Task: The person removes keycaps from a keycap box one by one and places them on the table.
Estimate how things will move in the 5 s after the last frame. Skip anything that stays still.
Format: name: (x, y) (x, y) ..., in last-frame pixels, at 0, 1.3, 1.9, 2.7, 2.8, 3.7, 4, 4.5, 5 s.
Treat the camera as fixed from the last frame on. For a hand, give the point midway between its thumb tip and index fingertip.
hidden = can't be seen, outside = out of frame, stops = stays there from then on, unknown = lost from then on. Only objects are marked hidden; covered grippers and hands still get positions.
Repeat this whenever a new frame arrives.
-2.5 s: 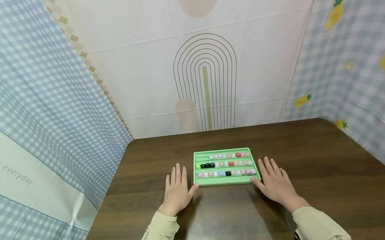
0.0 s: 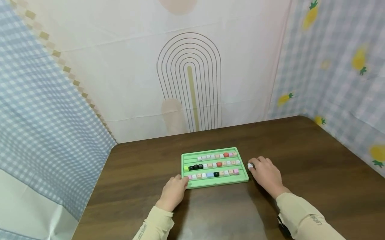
pink keycap: (236, 171) (236, 171) (235, 171) (245, 163) (248, 162) (258, 169) stops
right hand: (250, 167) (238, 168) (236, 169) (247, 163) (250, 162) (259, 169) (256, 166) (235, 170) (230, 172)

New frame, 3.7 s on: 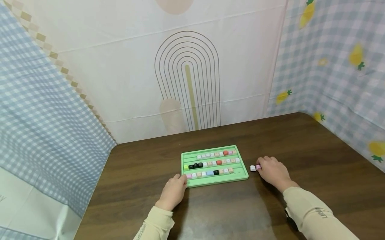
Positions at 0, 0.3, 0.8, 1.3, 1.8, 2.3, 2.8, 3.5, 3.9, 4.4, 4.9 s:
peach keycap: (231, 170) (231, 170) (231, 170) (231, 170) (230, 168) (252, 160) (265, 166) hidden hidden (265, 168) (265, 168)
right hand: (259, 167) (256, 164) (235, 168) (230, 170) (231, 167) (250, 159) (264, 165) (261, 163) (241, 164) (225, 171) (226, 171)

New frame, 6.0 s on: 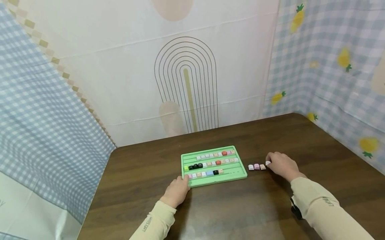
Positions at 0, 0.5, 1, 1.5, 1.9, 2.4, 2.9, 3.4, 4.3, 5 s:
peach keycap: (221, 171) (221, 171) (221, 171) (221, 171) (221, 171) (220, 171) (241, 162) (251, 160) hidden (247, 162)
right hand: (268, 163) (268, 166) (259, 159) (230, 163) (221, 170) (222, 171) (240, 162) (250, 162) (247, 160) (219, 168)

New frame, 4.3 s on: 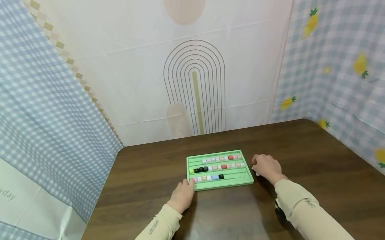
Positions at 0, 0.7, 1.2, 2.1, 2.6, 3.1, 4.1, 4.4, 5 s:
black keycap: (221, 177) (221, 177) (221, 176) (246, 161) (261, 165) stops
right hand: (253, 165) (225, 172) (223, 176) (245, 161) (262, 164) (263, 166) (218, 171) (217, 177) (217, 175)

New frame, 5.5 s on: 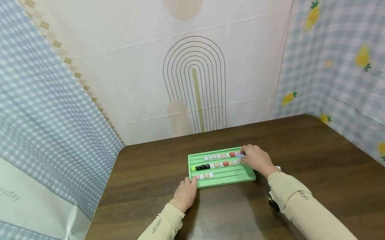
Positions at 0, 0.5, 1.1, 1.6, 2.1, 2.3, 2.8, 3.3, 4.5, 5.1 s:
wide light blue keycap: (241, 156) (269, 159) (268, 163) stops
white keycap: (211, 175) (211, 175) (211, 175) (211, 175) (211, 175) (211, 175) (212, 174) (242, 157) (275, 162) (277, 163)
right hand: (241, 157) (269, 159) (270, 161) (243, 158) (216, 170) (212, 173) (213, 173) (241, 157) (277, 160) (242, 155)

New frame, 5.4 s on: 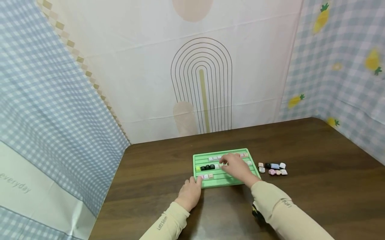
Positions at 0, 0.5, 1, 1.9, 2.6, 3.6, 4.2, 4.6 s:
peach keycap: (211, 176) (211, 176) (211, 176) (260, 159) (288, 165) stops
right hand: (223, 164) (211, 176) (212, 175) (259, 157) (288, 165) (251, 156) (214, 172) (208, 176)

